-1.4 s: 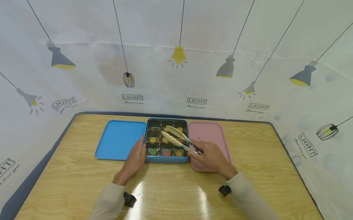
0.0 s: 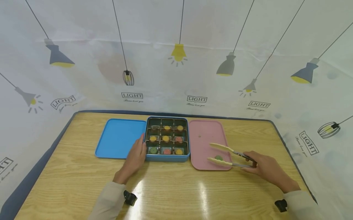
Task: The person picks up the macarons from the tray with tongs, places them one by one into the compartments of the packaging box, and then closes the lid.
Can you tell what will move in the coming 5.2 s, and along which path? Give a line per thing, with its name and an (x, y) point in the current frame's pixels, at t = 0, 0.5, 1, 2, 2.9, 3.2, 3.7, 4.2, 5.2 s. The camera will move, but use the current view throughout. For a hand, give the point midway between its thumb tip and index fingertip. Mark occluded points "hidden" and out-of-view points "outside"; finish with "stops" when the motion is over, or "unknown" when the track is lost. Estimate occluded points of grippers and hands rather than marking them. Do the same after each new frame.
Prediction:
metal tongs with cream tips: (233, 158) (239, 161) (234, 159) (210, 142) (178, 128) (172, 128) (172, 127) (179, 126) (213, 133)
green macaron: (218, 159) (218, 159) (217, 154) (194, 134) (164, 121) (157, 121) (156, 124) (155, 127) (155, 127)
right hand: (239, 161) (245, 162) (241, 160) (216, 146) (187, 136) (180, 134) (180, 134) (186, 135) (213, 140)

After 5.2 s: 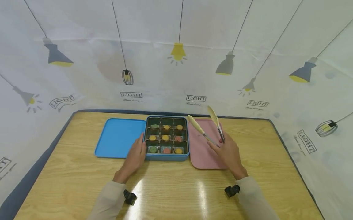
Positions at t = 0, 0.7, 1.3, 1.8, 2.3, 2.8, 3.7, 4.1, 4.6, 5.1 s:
metal tongs with cream tips: (212, 132) (235, 140) (245, 144) (245, 145) (244, 146) (244, 146) (249, 153) stops
right hand: (212, 139) (233, 141) (242, 148) (242, 150) (241, 151) (241, 152) (221, 127) (184, 127) (143, 140) (136, 146)

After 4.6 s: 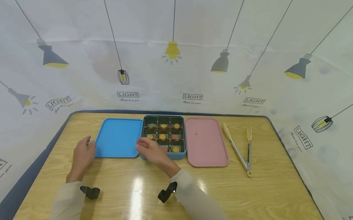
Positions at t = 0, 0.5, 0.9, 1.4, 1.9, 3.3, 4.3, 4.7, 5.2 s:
blue box lid: (118, 138) (118, 138) (117, 140) (114, 143) (112, 141) (138, 124) (154, 119) (156, 115) (158, 114)
left hand: (96, 137) (100, 141) (98, 143) (93, 146) (90, 146) (116, 128) (132, 120) (133, 118) (134, 115)
right hand: (140, 139) (132, 145) unknown

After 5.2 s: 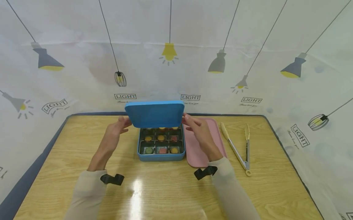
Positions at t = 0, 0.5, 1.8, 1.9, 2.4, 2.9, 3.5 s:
blue box lid: (156, 115) (157, 117) (162, 129) (162, 129) (163, 131) (163, 133) hidden
left hand: (132, 117) (134, 115) (153, 133) (153, 134) (154, 137) (154, 139) unknown
right hand: (184, 114) (184, 118) (177, 134) (177, 135) (177, 136) (178, 140) unknown

